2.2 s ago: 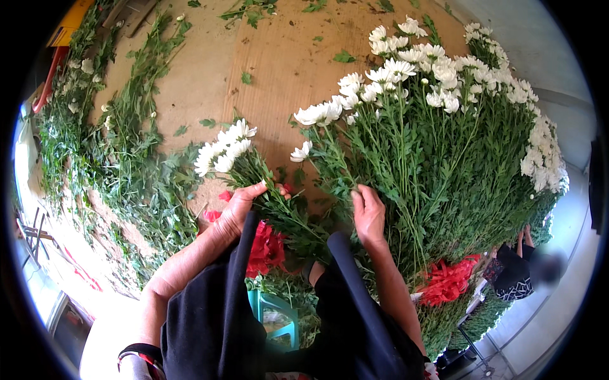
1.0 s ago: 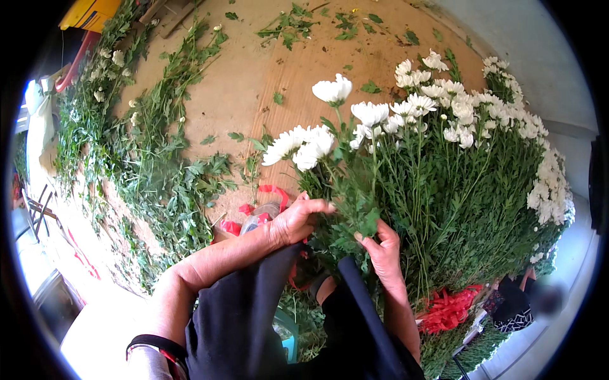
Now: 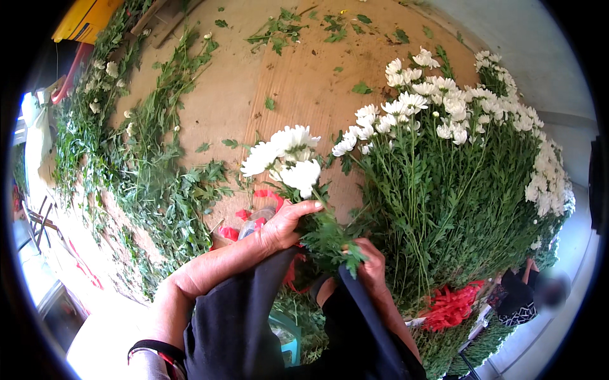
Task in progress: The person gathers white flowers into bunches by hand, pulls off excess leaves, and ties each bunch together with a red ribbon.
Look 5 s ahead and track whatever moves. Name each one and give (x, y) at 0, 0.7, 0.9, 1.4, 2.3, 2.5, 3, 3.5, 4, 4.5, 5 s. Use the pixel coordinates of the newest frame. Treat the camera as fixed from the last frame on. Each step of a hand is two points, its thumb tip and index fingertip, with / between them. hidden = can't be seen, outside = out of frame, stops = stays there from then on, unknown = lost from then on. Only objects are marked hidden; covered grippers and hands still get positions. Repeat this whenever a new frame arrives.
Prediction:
bunch of white chrysanthemums: (309, 199) (309, 196) (312, 200) (329, 217) (249, 191) (204, 225) outside outside outside outside outside
left hand: (319, 202)/(323, 212) (324, 216)/(334, 203) (325, 210)/(335, 204) (344, 244)/(349, 235) (232, 179)/(246, 173) (157, 200)/(179, 188) outside outside outside outside outside
right hand: (352, 254)/(348, 246) (341, 247)/(342, 230) (330, 256)/(332, 246) (352, 266)/(369, 209) (394, 230)/(386, 224) (388, 235)/(379, 227) unknown

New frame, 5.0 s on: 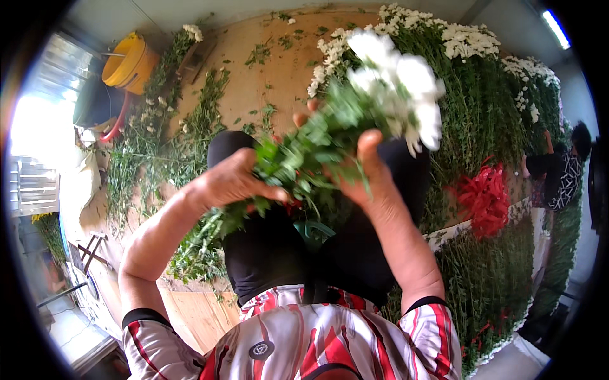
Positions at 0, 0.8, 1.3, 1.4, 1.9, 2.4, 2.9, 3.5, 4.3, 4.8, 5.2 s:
bunch of white chrysanthemums: (304, 157) (210, 123) (278, 121) (286, 138) (278, 188) (293, 180) (278, 202) stops
red ribbon: hidden (316, 149) (309, 151) (306, 152) (276, 162) (256, 171) (286, 177) (292, 179) (287, 181) (284, 183) (293, 183)
left hand: (288, 196)/(277, 188) (207, 164)/(210, 157) (289, 169)/(291, 152) (296, 171)/(293, 148) (318, 185)/(316, 167) (310, 190)/(305, 175) (286, 155)/(302, 174) (288, 173)/(291, 167) (284, 191)/(272, 183) (273, 183)/(260, 174) (299, 197)/(296, 187)
right hand: (378, 128)/(320, 115) (320, 154)/(317, 159) (315, 171)/(310, 151) (314, 192)/(316, 182) (299, 101)/(291, 151) (262, 158)/(265, 155) (327, 160)/(318, 171) (305, 157)/(304, 146) (308, 161)/(315, 184) (308, 206)/(327, 214) (305, 182)/(304, 187)

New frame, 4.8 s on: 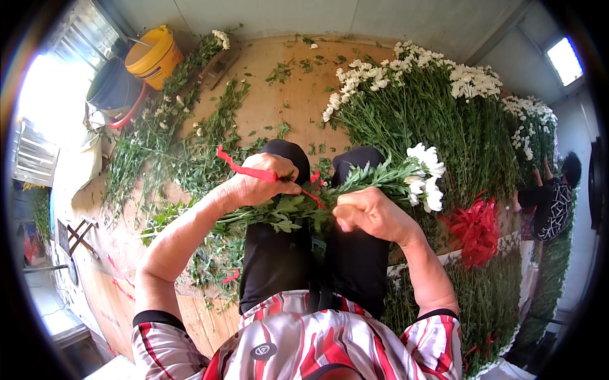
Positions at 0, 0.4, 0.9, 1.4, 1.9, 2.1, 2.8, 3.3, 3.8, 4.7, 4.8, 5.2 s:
bunch of white chrysanthemums: (309, 204) (309, 204) (309, 204) (309, 204) (309, 204) (347, 206) (504, 297) (446, 355) hidden hidden hidden hidden
red ribbon: (309, 193) (324, 190) (322, 192) (321, 200) (314, 214) (337, 214) (490, 300) (451, 366) hidden hidden hidden hidden
left hand: (297, 192)/(286, 183) (326, 204)/(322, 196) (317, 189)/(324, 196) (322, 190)/(323, 179) (288, 234)/(293, 228) (249, 224)/(252, 182) (375, 136)/(404, 118) (334, 117)/(347, 107) (258, 119)/(256, 117) (340, 138)/(345, 148) (340, 139)/(346, 148) (343, 151)/(345, 151)
right hand: (335, 211)/(348, 222) (346, 186)/(341, 191) (347, 196)/(344, 186) (334, 191)/(332, 182) (343, 179)/(343, 176) (345, 206)/(353, 171) (504, 305)/(512, 303) (440, 362)/(447, 361) (401, 280)/(406, 274) (366, 163)/(372, 152) (363, 165)/(372, 153) (355, 174)/(356, 164)

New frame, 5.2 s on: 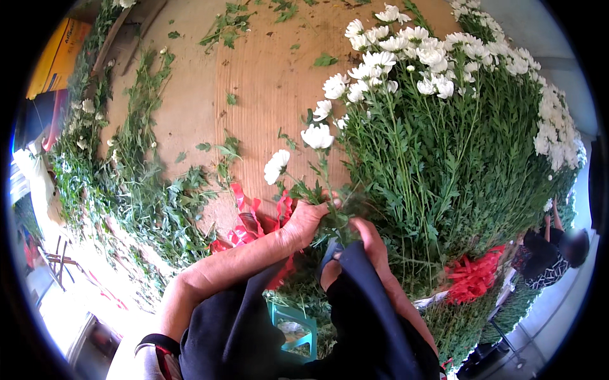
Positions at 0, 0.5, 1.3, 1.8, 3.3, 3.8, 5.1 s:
bunch of white chrysanthemums: (322, 195) (299, 166) (318, 173) (306, 186) (315, 188) (311, 192) (325, 196)
left hand: (335, 201)/(339, 197) (305, 156)/(315, 155) (320, 159)/(333, 158) (306, 176)/(312, 167) (330, 190)/(335, 187) (321, 196)/(320, 186) (332, 188)/(346, 186)
right hand: (347, 243)/(353, 222) (347, 273)/(343, 266) (389, 203)/(397, 188) (374, 227)/(376, 219) (359, 232)/(361, 227) (392, 217)/(392, 210) (348, 237)/(347, 228)

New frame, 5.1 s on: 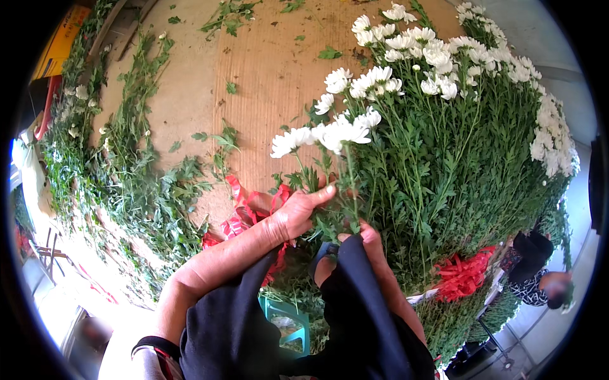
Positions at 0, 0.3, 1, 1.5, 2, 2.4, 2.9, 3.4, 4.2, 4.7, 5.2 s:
bunch of white chrysanthemums: (322, 190) (323, 191) (318, 188) (316, 189) (296, 192) (284, 193) (277, 192) (281, 189) (286, 180) (293, 179) (292, 179)
left hand: (330, 183)/(343, 181) (328, 187)/(338, 185) (325, 180)/(335, 180) (327, 187)/(336, 180) (302, 186)/(310, 187) (286, 192)/(296, 195) (277, 192)/(287, 192) (282, 191)/(294, 191) (294, 178)/(306, 178) (301, 175)/(315, 177) (291, 170)/(307, 176)
right hand: (344, 232)/(342, 223) (349, 220)/(343, 219) (340, 228)/(333, 228) (341, 227)/(332, 235) (383, 199)/(391, 190) (338, 207)/(349, 195) (365, 200)/(378, 174) (360, 173)/(368, 160) (357, 196)/(359, 187) (340, 209)/(343, 199) (367, 172)/(377, 165)

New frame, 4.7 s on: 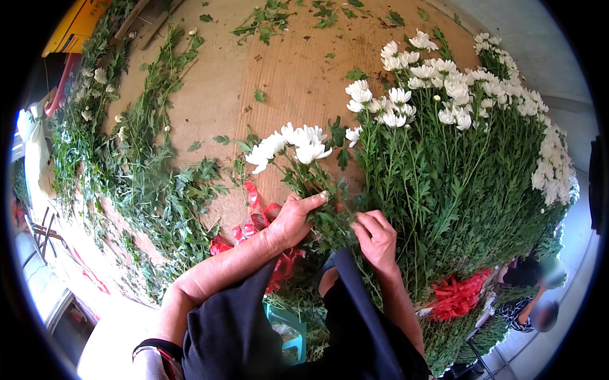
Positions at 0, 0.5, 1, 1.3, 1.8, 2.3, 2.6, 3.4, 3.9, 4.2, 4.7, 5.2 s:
bunch of white chrysanthemums: (312, 192) (312, 191) (301, 196) (302, 195) (306, 193) (308, 190) (294, 192) (283, 194) (289, 191) (300, 188) (304, 187) (307, 188)
white chrysanthemum stem: hidden (387, 169) (381, 166) (381, 168) (393, 175) (380, 198) (328, 172) (352, 160) stops
left hand: (322, 189)/(334, 192) (313, 184)/(326, 190) (303, 188)/(316, 194) (303, 188)/(315, 193) (309, 185)/(323, 191) (311, 185)/(326, 191) (298, 187)/(312, 191) (284, 185)/(296, 189) (291, 184)/(303, 188) (303, 184)/(317, 185) (313, 192)/(327, 185) (320, 200)/(330, 182)
right hand: (354, 225)/(358, 215) (381, 192)/(391, 186) (372, 187)/(380, 184) (367, 189)/(380, 177) (382, 208)/(383, 198) (377, 217)/(377, 206) (350, 216)/(348, 199) (377, 197)/(389, 185) (393, 204)/(391, 199) (362, 218)/(361, 212) (332, 216)/(335, 208) (329, 216)/(334, 214)

